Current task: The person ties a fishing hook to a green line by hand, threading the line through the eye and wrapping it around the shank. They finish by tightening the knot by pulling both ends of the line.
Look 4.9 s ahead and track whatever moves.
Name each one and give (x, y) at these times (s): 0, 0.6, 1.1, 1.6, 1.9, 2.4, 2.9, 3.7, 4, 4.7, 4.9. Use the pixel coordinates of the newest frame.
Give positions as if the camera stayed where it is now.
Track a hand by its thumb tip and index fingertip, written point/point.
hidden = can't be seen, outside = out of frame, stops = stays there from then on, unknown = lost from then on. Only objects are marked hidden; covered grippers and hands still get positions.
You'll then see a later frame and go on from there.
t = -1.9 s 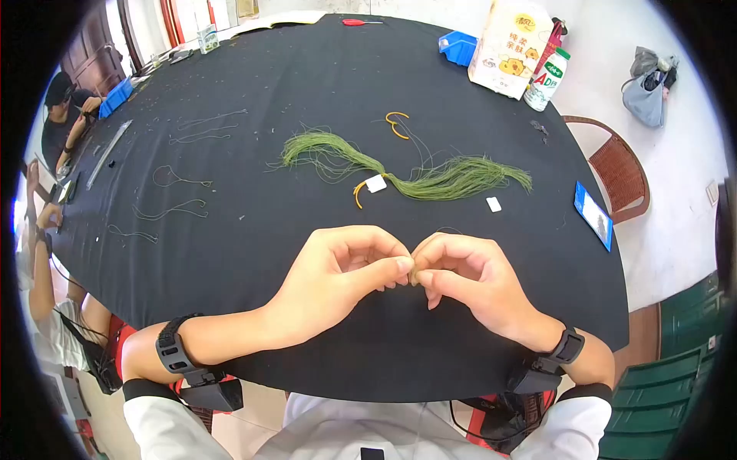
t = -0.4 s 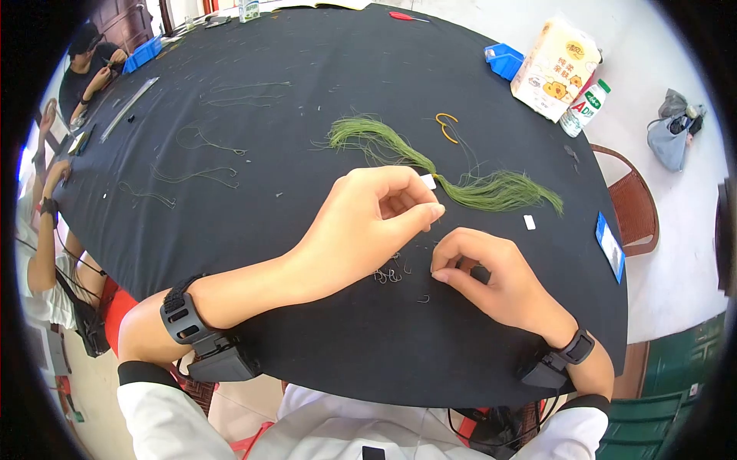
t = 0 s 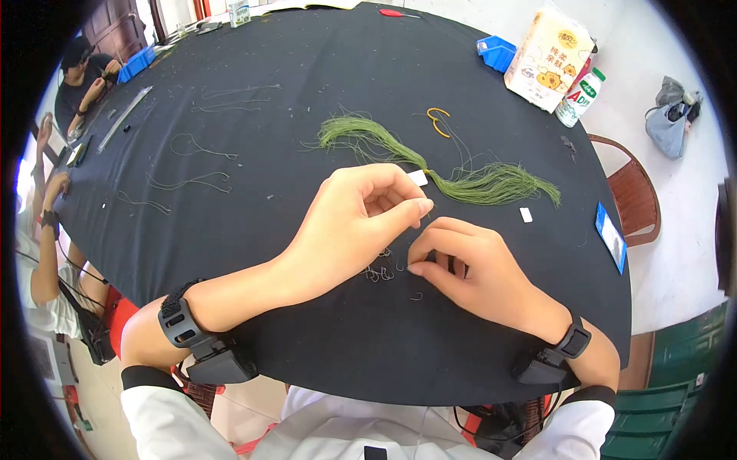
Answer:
single green fishing line: (421, 236) (467, 227) (441, 238) (474, 226) (475, 226) (469, 230) (482, 226) stops
small metal fishing hook: hidden hidden hidden hidden hidden (450, 253) (455, 262) (446, 265) stops
small metal fishing hook: (417, 297) (416, 298) (449, 272) (432, 288) (439, 295) (458, 262) (460, 264) hidden hidden hidden hidden
left hand: (423, 208)/(419, 210) (424, 210)/(418, 214) (428, 222)/(423, 225) (432, 227)/(427, 228) (431, 233)/(426, 233) (449, 250)/(443, 257) (453, 254)/(447, 266) (440, 260)/(441, 269) (450, 259)/(442, 271) stops
right hand: (422, 273)/(423, 263) (429, 300)/(430, 290) (452, 263)/(445, 264) (449, 292)/(450, 287) (451, 291)/(448, 288) (476, 261)/(479, 240) (475, 264)/(477, 254) (458, 290)/(462, 268) (461, 278)/(464, 260) stops

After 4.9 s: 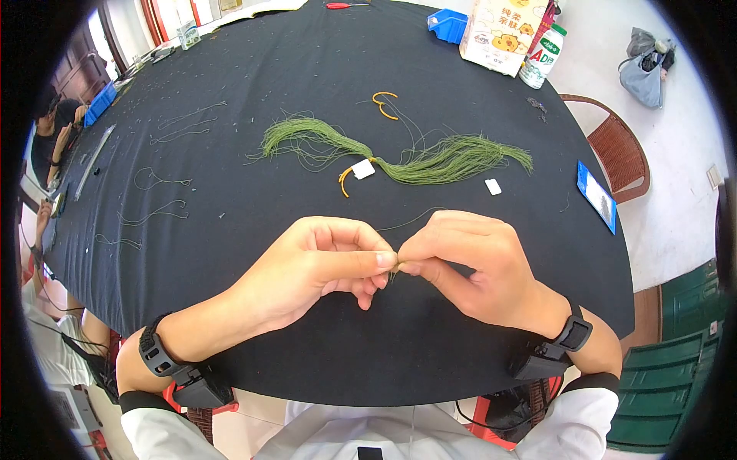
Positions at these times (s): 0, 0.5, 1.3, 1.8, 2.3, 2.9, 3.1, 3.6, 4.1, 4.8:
right hand: (408, 270)/(406, 257) (411, 268)/(410, 252) (412, 268)/(417, 263) (414, 273)/(417, 275) (413, 266)/(411, 263) (413, 270)/(414, 266) (416, 265)/(416, 263) stops

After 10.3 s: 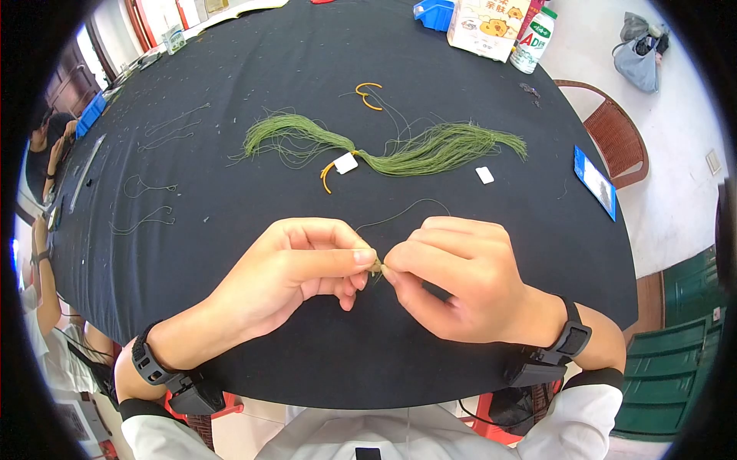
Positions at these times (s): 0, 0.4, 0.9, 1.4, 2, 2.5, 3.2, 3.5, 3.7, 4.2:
single green fishing line: (420, 200) (422, 199) (423, 199) (417, 200) (429, 208) (385, 252) (413, 207) (426, 208) (431, 209) (438, 209)
small metal fishing hook: (375, 263) (375, 263) (374, 262) (372, 262) (368, 253) (369, 254) (382, 269) (387, 275) (390, 280) (391, 272)
small metal fishing hook: (381, 267) (378, 268) (373, 280) (376, 280) (364, 291) (354, 300) stops
right hand: (405, 269)/(401, 269) (397, 273)/(399, 271) (395, 285)/(400, 285) (399, 285)/(393, 289) (374, 311)/(389, 304) (382, 277)/(379, 220) (386, 304)/(355, 248) (407, 286)/(399, 290) (422, 275)/(417, 283) (456, 263)/(454, 272)

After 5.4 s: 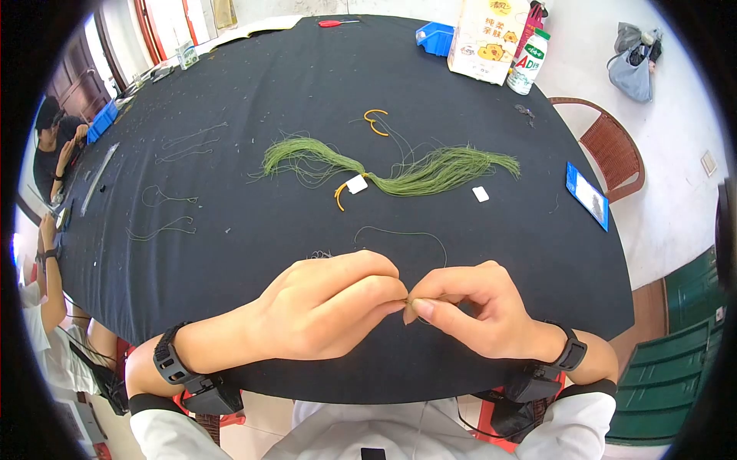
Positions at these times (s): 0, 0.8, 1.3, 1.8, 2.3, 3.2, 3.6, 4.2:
single green fishing line: (428, 235) (430, 234) (432, 235) (431, 237) (430, 239) (416, 251) (442, 286) (446, 299)
small metal fishing hook: (407, 299) (400, 284) (403, 291) (403, 291) (399, 284) (413, 340) hidden hidden
left hand: (390, 304)/(397, 291) (372, 290)/(387, 283) (373, 295)/(391, 285) (373, 295)/(388, 284) (365, 282)/(380, 277) (379, 350)/(390, 340) (383, 356)/(399, 343) (403, 344)/(409, 321)
right hand: (419, 308)/(411, 316) (417, 301)/(405, 299) (429, 286)/(418, 290) (440, 287)/(428, 287) (440, 288)/(427, 288) (452, 198)/(445, 198) (396, 233)/(397, 222) (414, 263)/(410, 256)

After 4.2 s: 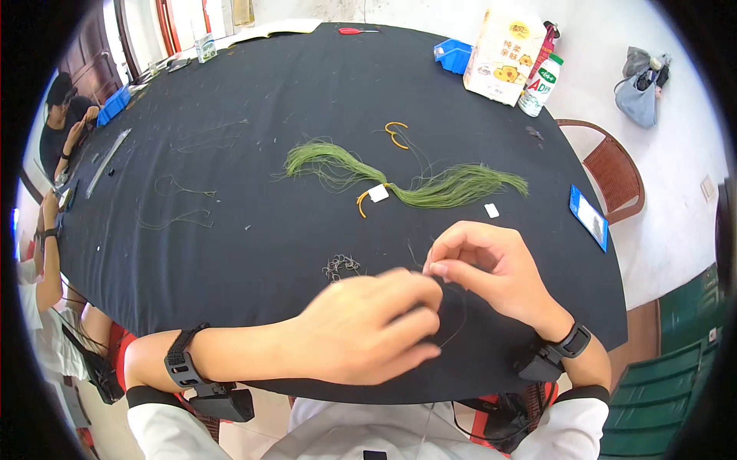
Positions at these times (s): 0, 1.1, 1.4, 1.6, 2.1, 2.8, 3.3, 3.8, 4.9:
single green fishing line: (464, 305) (461, 284) (447, 338) (463, 315) (456, 282) (463, 291) (463, 299) (459, 335) (457, 333)
small metal fishing hook: hidden (388, 306) (388, 306) (388, 306) (388, 306) (393, 307) (391, 309) (418, 274) (419, 275)
left hand: (421, 345)/(432, 322) (399, 276)/(408, 273) (398, 281)/(404, 279) (390, 272)/(398, 272) (377, 303)/(384, 295) (384, 306)/(391, 298) (379, 307)/(383, 299) (413, 280)/(411, 276) (401, 281)/(406, 267)
right hand: (437, 270)/(433, 264) (519, 210)/(500, 177) (424, 296)/(409, 276) (432, 269)/(426, 279) (441, 244)/(435, 249) (437, 251)/(430, 256) (431, 261)/(424, 269) (422, 281)/(402, 277) (430, 283)/(426, 272)

